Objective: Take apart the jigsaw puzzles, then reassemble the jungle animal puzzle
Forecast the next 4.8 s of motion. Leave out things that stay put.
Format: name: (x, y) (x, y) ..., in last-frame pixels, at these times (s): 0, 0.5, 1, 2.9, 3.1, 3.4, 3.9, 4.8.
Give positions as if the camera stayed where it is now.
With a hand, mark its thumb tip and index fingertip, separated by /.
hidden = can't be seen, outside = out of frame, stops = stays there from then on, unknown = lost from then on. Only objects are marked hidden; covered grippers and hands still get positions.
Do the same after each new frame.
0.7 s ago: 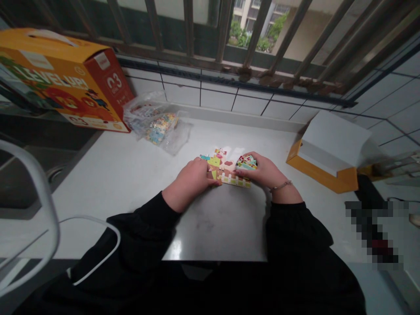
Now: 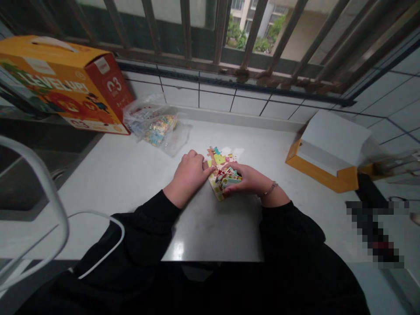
stack of multicolored jigsaw pieces: (230, 177) (234, 164) (234, 164) (238, 163) (230, 168) (225, 170) (226, 166) (228, 165)
left hand: (212, 169)/(204, 168) (214, 175)/(205, 168) (217, 183)/(210, 175) (212, 156)/(210, 160) unknown
right hand: (224, 192)/(220, 175) (224, 175)/(229, 163) (224, 172)/(230, 162) (229, 174)/(230, 161) (224, 183)/(227, 159) (216, 189)/(219, 162) (221, 179)/(225, 158) (219, 175)/(223, 155)

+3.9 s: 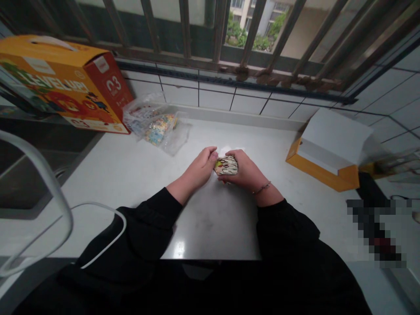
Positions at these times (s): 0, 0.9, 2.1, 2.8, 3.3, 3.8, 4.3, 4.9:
stack of multicolored jigsaw pieces: (226, 165) (229, 164) (229, 168) (232, 165) (236, 160) (235, 161) (238, 158) (240, 157)
left hand: (217, 152)/(217, 150) (226, 155)/(228, 145) (204, 163)/(198, 156) (209, 149)/(202, 143) (215, 177)/(207, 165) (215, 168)/(205, 159) (221, 191)/(215, 180) (220, 182)/(216, 171)
right hand: (221, 178)/(226, 157) (219, 174)/(224, 154) (218, 182)/(224, 160) (222, 178)/(228, 157) (225, 173)/(232, 154) (225, 172)/(232, 154) (227, 167)/(235, 151) (229, 165)/(238, 150)

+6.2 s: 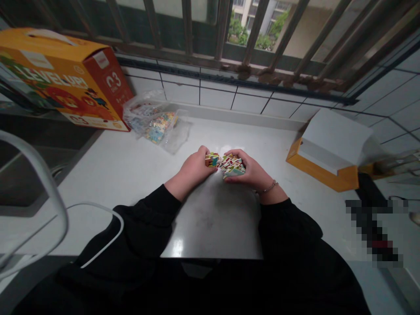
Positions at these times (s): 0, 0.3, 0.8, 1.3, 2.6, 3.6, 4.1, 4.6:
stack of multicolored jigsaw pieces: (232, 166) (224, 169) (222, 166) (224, 168) (307, 148) hidden (302, 148) (303, 150)
left hand: (215, 170)/(210, 158) (213, 171)/(215, 164) (212, 162)/(216, 157) (216, 147)/(221, 148) (226, 161)/(224, 160) (226, 164)/(226, 162) stops
right hand: (224, 183)/(226, 157) (219, 189)/(217, 161) (215, 185)/(216, 152) (213, 186)/(218, 147) (296, 154)/(307, 145) unknown

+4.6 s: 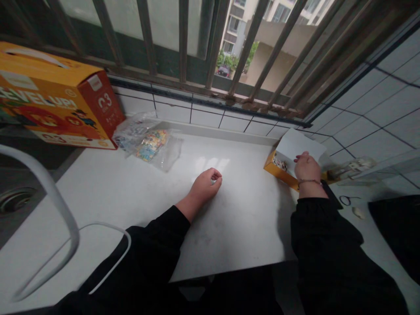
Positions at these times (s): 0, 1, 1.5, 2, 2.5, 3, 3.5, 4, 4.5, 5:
stack of yellow-green jigsaw pieces: (152, 145) (155, 143) (200, 157) (197, 157) (208, 161) (201, 165) (205, 164) (203, 172) (207, 173) (209, 183)
clear plastic bag: (157, 150) (158, 146) (207, 165) (205, 164) (209, 169) (208, 167) (209, 165) (205, 170) (207, 171) (219, 152)
left hand: (220, 180)/(220, 179) (172, 164)/(168, 157) (204, 181)/(202, 183) (190, 164)/(182, 162) (200, 163)/(190, 152) (189, 155)/(189, 158) (200, 157)/(200, 157) unknown
right hand: (306, 152)/(293, 158) (213, 170)/(215, 179) (226, 165)/(230, 162) (218, 173)/(221, 169) (226, 169)/(225, 168) (218, 170)/(216, 164) (199, 173)/(209, 153) (197, 182)/(203, 162) (201, 183)/(207, 165) (214, 191)/(205, 169)

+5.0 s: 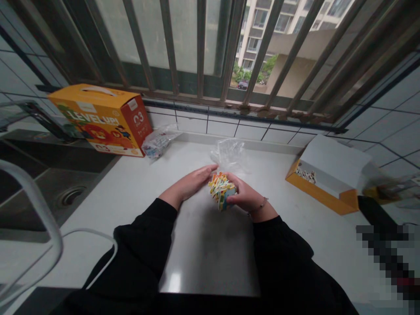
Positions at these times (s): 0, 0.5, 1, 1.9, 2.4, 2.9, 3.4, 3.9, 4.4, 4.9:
stack of yellow-green jigsaw pieces: (222, 190) (262, 166) (220, 180) (218, 183) (219, 180) (223, 180) (220, 180) (223, 181) (221, 186) (223, 185)
clear plastic bag: (230, 157) (268, 156) (271, 161) stops
left hand: (210, 167)/(214, 165) (211, 164)/(211, 173) (225, 193)/(219, 167) (213, 194)/(211, 172) (212, 187)/(208, 174) (217, 177)/(214, 171) (225, 184)/(218, 166) (221, 173)/(220, 163) (215, 169)/(220, 163) (223, 175)/(221, 168)
right hand: (225, 198)/(217, 176) (245, 166)/(266, 161) (217, 193)/(222, 171) (218, 200)/(223, 172) (220, 188)/(223, 169) (216, 193)/(222, 168) (219, 192)/(219, 170) (214, 193)/(217, 171) (212, 196)/(214, 177) (214, 196)/(214, 176)

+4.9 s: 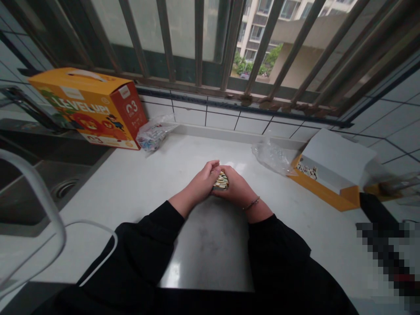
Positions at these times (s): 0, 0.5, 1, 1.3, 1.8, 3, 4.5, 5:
left hand: (221, 169)/(219, 162) (228, 184)/(224, 169) (229, 193)/(222, 164) (223, 194)/(223, 172) (224, 191)/(223, 173) (224, 194)/(222, 175) (227, 193)/(227, 176) (227, 190)/(227, 175)
right hand: (212, 191)/(212, 171) (213, 188)/(212, 173) (213, 190)/(213, 171) (223, 195)/(221, 169) (223, 178)/(219, 166) (226, 172)/(229, 172) (227, 171)/(229, 175) (223, 177)/(227, 167)

